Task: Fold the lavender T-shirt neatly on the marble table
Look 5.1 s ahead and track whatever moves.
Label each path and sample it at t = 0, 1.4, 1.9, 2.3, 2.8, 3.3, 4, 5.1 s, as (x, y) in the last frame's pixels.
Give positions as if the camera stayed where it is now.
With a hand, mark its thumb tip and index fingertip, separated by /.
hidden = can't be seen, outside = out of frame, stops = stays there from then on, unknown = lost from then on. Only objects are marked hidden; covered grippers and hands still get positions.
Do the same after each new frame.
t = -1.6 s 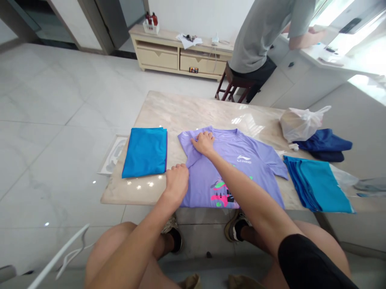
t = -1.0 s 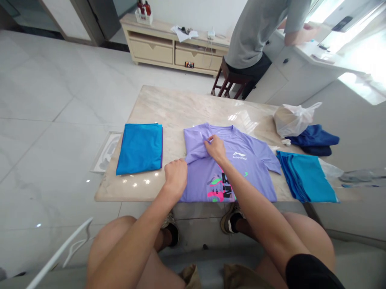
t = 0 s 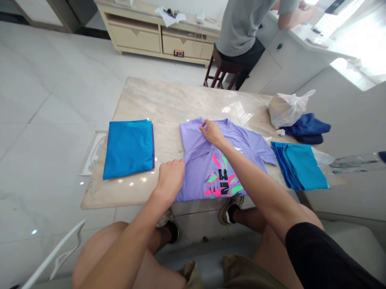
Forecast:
lavender T-shirt: (221, 159) (222, 161) (223, 162) (222, 161) (214, 162) (210, 164) (211, 163) (213, 159)
left hand: (178, 166)/(179, 169) (193, 163)/(194, 162) (201, 158)/(199, 150) (206, 145)/(203, 134) (207, 157)/(205, 142) (201, 164)/(200, 152) (203, 159)/(202, 150) (202, 155)/(199, 151)
right hand: (201, 128)/(201, 127) (207, 131)/(204, 130) (227, 159)/(224, 160) (255, 151)/(249, 151) (241, 156)/(237, 154) (264, 147)/(266, 147) (257, 144)/(259, 145) (258, 134)/(256, 132)

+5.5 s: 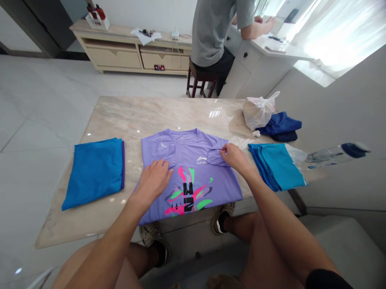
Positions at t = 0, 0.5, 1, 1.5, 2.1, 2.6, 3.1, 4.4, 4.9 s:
left hand: (171, 170)/(168, 167) (176, 172)/(174, 169) (174, 172)/(171, 168) (177, 171)/(175, 168) (174, 173)/(172, 169) (173, 172)/(172, 168) (170, 173)/(169, 170) (199, 180)/(203, 172) (158, 151)/(160, 145)
right hand: (222, 151)/(223, 150) (218, 140)/(218, 141) (206, 158)/(210, 158) (205, 159)/(207, 160) (199, 154)/(205, 154) (202, 148)/(204, 150) (205, 142)/(206, 146) (220, 170)/(218, 164) (220, 148)/(216, 145)

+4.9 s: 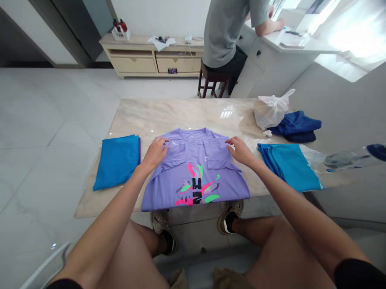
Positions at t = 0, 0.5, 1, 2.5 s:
lavender T-shirt: (194, 168) (194, 167) (195, 154) (197, 173)
left hand: (169, 145)/(171, 140) (169, 144)/(167, 137) (162, 108)/(158, 106) (177, 166)/(172, 154)
right hand: (228, 145)/(225, 142) (218, 142)/(218, 135) (230, 100)/(230, 101) (223, 164)/(225, 153)

